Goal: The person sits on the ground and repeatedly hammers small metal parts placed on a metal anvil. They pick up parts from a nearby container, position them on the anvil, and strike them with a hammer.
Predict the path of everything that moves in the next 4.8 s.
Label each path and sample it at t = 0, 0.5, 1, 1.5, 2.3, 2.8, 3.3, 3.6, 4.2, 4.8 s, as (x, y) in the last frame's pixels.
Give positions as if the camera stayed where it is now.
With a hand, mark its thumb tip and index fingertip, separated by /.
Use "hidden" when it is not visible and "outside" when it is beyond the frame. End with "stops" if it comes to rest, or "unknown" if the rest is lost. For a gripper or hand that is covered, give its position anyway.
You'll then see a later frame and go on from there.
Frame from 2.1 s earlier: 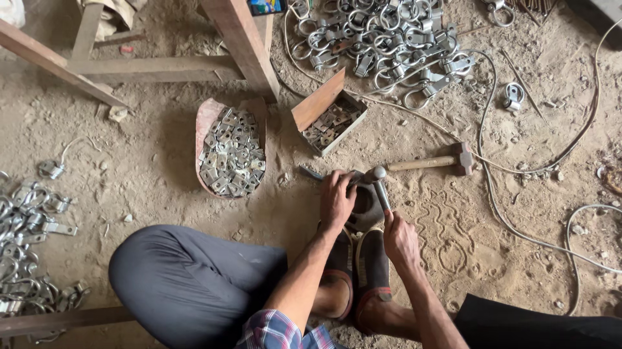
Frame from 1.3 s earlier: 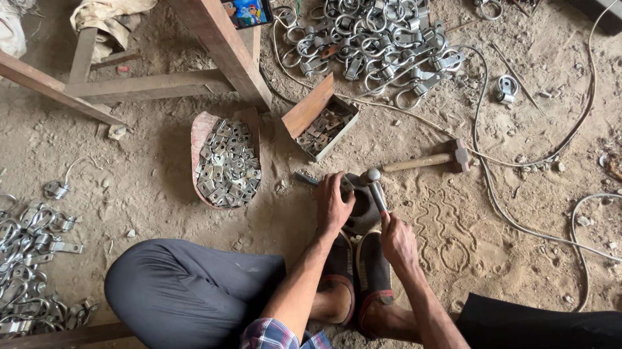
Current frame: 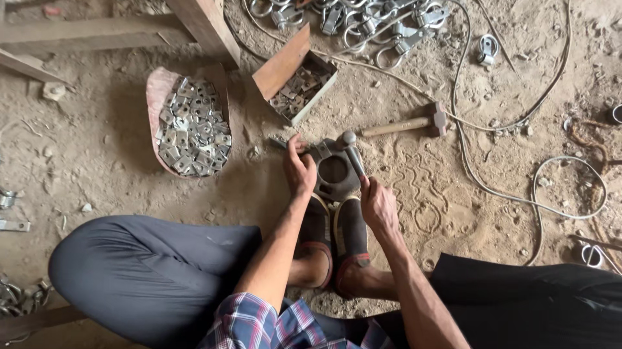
left hand: (303, 157)/(300, 136) (302, 157)/(304, 137) (325, 159)/(311, 135) (326, 154)/(315, 135) (331, 160)/(315, 138) (329, 159)/(313, 143) (329, 160)/(315, 144) (328, 162)/(313, 139) (327, 155)/(317, 136) (330, 155)/(316, 136)
right hand: (363, 180)/(368, 189) (349, 182)/(359, 189) (359, 185)/(365, 190) (358, 185)/(367, 188) (359, 185)/(366, 189) (352, 177)/(356, 184) (354, 180)/(359, 181) (356, 186)/(363, 191) stops

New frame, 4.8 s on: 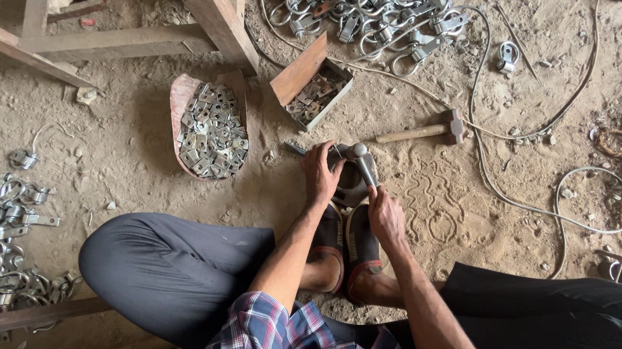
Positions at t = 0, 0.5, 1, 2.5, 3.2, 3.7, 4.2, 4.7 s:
steel ball-peen hammer: (364, 169) (365, 170) (363, 165) (352, 172) (350, 173) (354, 168) (362, 167) (369, 170)

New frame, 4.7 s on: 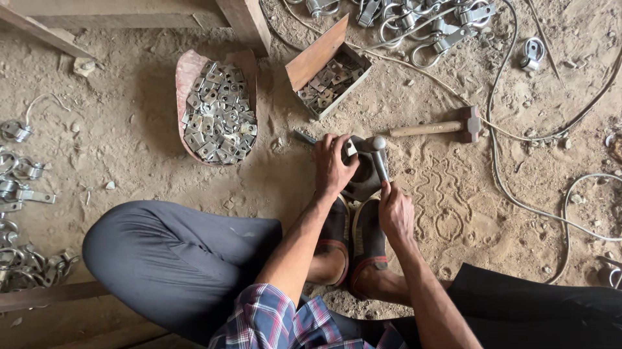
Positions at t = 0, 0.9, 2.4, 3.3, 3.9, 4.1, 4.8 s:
left hand: (356, 157)/(347, 136) (355, 158)/(347, 138) (357, 153)/(346, 135) (358, 158)/(348, 140) (366, 158)/(360, 132) (361, 153)/(358, 136) (347, 145)/(343, 136)

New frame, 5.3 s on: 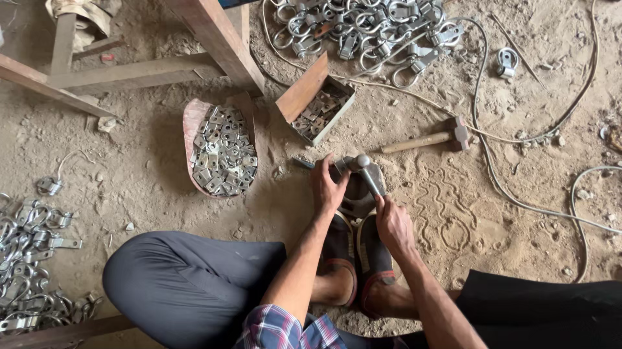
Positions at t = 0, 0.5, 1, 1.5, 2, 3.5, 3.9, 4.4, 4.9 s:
small metal clamp bracket: hidden hidden hidden hidden hidden hidden hidden (212, 121) (326, 152)
left hand: (349, 170)/(332, 155) (343, 172)/(336, 157) (350, 176)/(336, 160) (348, 176)/(336, 160) (347, 176)/(335, 161) (219, 93)/(216, 82) (231, 148)/(233, 142) (225, 131)/(223, 130) (328, 146)/(325, 147)

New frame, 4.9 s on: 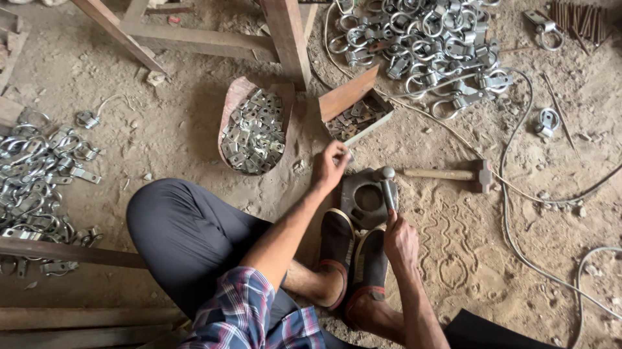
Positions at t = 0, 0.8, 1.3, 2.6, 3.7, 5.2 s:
steel ball-peen hammer: (389, 193) (386, 191) (386, 188) (371, 190) (384, 191) (384, 196)
small metal clamp bracket: (346, 156) (354, 177) (354, 178) (345, 180) (352, 176) (351, 179)
left hand: (350, 151)/(347, 151) (361, 185)/(354, 167) (361, 184)/(354, 170) (337, 180)/(338, 163) (358, 184)/(353, 165) (357, 186)/(351, 166)
right hand: (391, 213)/(394, 225) (388, 212)/(393, 218) (390, 211)/(392, 218) (375, 209)/(380, 213) (384, 212)/(391, 219) (386, 218)/(388, 223)

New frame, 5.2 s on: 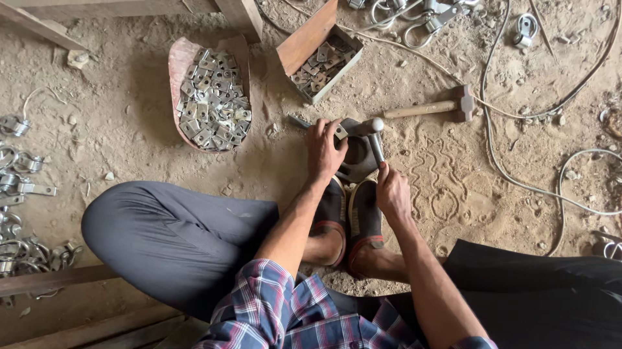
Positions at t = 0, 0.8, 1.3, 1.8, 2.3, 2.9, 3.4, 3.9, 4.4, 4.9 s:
steel ball-peen hammer: (376, 145) (379, 144) (377, 132) (363, 142) (374, 144) stops
small metal clamp bracket: (340, 133) (341, 130) (324, 130) (325, 135) (327, 128) (339, 127) (329, 126) (332, 127) (337, 134) (337, 133)
left hand: (348, 139)/(338, 119) (350, 138)/(337, 122) (317, 123)/(311, 111) (319, 127)/(312, 113) (334, 129)/(325, 114) (344, 135)/(337, 115) (337, 130)/(326, 112) (337, 134)/(329, 116) (335, 139)/(334, 119) (336, 135)/(335, 126)

